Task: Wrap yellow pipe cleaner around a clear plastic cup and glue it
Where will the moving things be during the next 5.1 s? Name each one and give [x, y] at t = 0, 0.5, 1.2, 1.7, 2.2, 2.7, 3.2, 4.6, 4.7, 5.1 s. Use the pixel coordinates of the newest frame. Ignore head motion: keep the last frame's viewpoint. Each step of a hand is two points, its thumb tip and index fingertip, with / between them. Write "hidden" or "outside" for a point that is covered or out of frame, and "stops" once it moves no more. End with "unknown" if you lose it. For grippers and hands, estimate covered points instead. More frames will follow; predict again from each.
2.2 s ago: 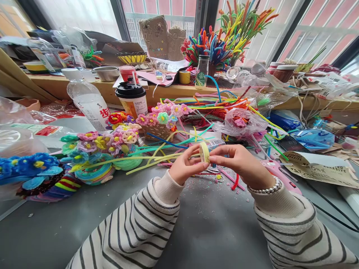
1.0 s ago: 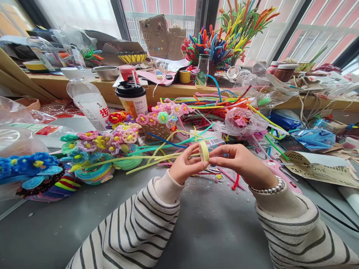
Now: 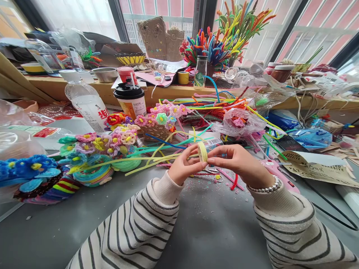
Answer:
clear plastic cup with yellow-wrapped rim: [208, 149] [208, 149] [208, 150] [208, 147] [208, 148] [207, 150] [164, 124] [186, 137] stops
left hand: [207, 163]/[201, 145] [208, 164]/[202, 145] [205, 158]/[203, 145] [207, 158]/[202, 145] [207, 168]/[199, 145] [205, 168]/[199, 144] [146, 126]/[165, 124] [189, 154]/[177, 129] stops
right hand: [207, 162]/[205, 162] [207, 162]/[206, 162] [208, 161]/[204, 162] [209, 158]/[203, 161] [213, 149]/[206, 156] [220, 149]/[211, 157] [191, 156]/[191, 159] [183, 145]/[186, 147] stops

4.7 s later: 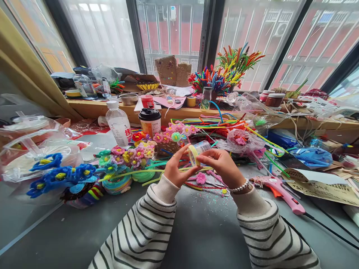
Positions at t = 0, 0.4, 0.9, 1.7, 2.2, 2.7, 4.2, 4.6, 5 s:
clear plastic cup with yellow-wrapped rim: [198, 152] [200, 152] [204, 150] [204, 152] [198, 156] [196, 160] [195, 160] [220, 163] [210, 213]
left hand: [200, 167]/[190, 145] [202, 167]/[190, 145] [193, 161]/[193, 158] [185, 155]/[187, 159] [186, 157]/[187, 151] [186, 157]/[186, 155] [185, 158]/[185, 158] [181, 157]/[178, 160] [176, 160]/[178, 160]
right hand: [197, 158]/[199, 160] [198, 157]/[199, 159] [201, 154]/[201, 156] [211, 149]/[207, 152] [205, 154]/[202, 157] [199, 159]/[198, 161] [193, 160]/[194, 163] [215, 171]/[216, 172] [213, 233]/[215, 230]

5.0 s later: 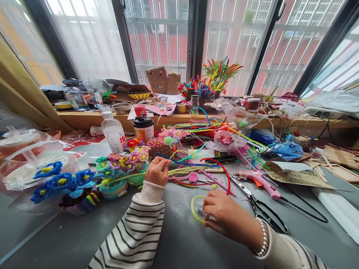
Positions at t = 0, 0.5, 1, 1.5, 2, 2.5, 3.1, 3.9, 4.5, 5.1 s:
yellow pipe cleaner: [188, 170] [188, 170] [180, 171] [173, 165] [209, 137] [235, 163] [230, 167] [223, 170] [215, 172] [244, 169]
left hand: [169, 162]/[171, 162] [172, 165]/[169, 168] [169, 162]/[170, 164] [168, 161]/[165, 166] [163, 160]/[167, 168] [176, 164]/[174, 166] [201, 180]/[202, 182] [191, 180]/[190, 185] [178, 184]/[179, 187] [204, 191]/[204, 193]
right hand: [204, 223]/[206, 221] [198, 246]/[200, 223] [184, 174]/[182, 169] [182, 165]/[181, 159] [209, 136]/[207, 137] [245, 156]/[242, 155] [243, 160]/[240, 158] [247, 159]/[243, 159] [245, 160]/[242, 161] [217, 186]/[214, 183]

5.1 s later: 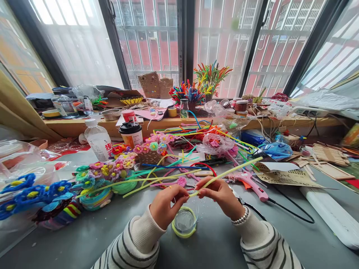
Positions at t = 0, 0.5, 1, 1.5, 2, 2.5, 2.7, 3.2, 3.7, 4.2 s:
clear plastic cup with yellow-wrapped rim: [185, 219] [185, 219] [188, 209] [182, 208] [189, 183] [195, 189] [195, 189] [194, 191] [196, 188] [198, 191]
yellow pipe cleaner: [225, 173] [216, 169] [230, 163] [229, 163] [239, 159] [226, 159] [225, 159] [223, 162] [226, 163] [232, 160]
left hand: [187, 197]/[188, 199] [190, 198]/[191, 198] [204, 221]/[197, 219] [191, 209]/[190, 218] [188, 176]/[187, 183] [193, 179]/[190, 182] [197, 187]/[191, 184] [199, 190]/[194, 187] [196, 182]/[192, 187] [208, 200]/[203, 193]
right hand: [199, 192]/[197, 188] [199, 189]/[196, 183] [203, 182]/[202, 182] [203, 182]/[202, 181] [215, 171]/[213, 171] [207, 177]/[207, 175] [207, 177]/[206, 176] [206, 177]/[205, 177] [211, 169]/[212, 170] [207, 166]/[207, 168]

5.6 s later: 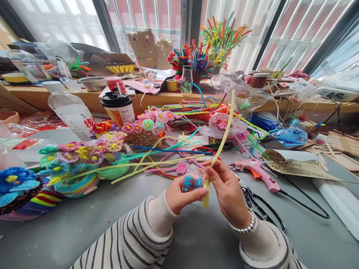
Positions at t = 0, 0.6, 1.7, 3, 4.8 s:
clear plastic cup with yellow-wrapped rim: [196, 185] [195, 184] [198, 188] [179, 191] [167, 194]
yellow pipe cleaner: [223, 140] [223, 137] [220, 158] [257, 199] [207, 247]
left hand: [212, 191]/[202, 190] [210, 191]/[200, 191] [204, 210]/[195, 210] [157, 186]/[157, 189] [152, 170]/[175, 189]
right hand: [208, 169]/[204, 166] [206, 171]/[201, 171] [216, 166]/[211, 171] [218, 189]/[217, 185] [199, 221]/[188, 217]

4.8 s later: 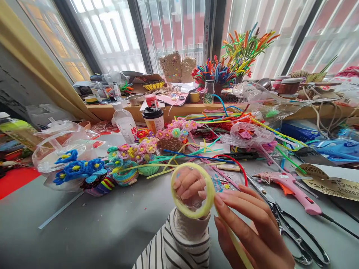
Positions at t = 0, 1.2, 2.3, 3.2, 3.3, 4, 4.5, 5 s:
clear plastic cup with yellow-wrapped rim: [193, 191] [202, 167] [211, 179] [218, 174] [216, 169] [215, 160] [213, 161] [217, 166]
yellow pipe cleaner: [229, 232] [210, 182] [219, 188] [221, 183] [223, 180] [216, 172] [211, 171] [213, 172]
left hand: [181, 169]/[199, 188] [211, 169]/[205, 171] [225, 182]/[217, 184] [223, 185]/[216, 170] [218, 177]/[204, 156] [208, 167]/[211, 162] [215, 170]/[215, 160] [220, 176]/[210, 158]
right hand: [221, 214]/[214, 205] [212, 194]/[207, 191] [221, 180]/[223, 181] [230, 172]/[230, 173] [234, 169]/[234, 169] [232, 170]/[234, 170] [225, 175]/[227, 175] [229, 180]/[232, 164]

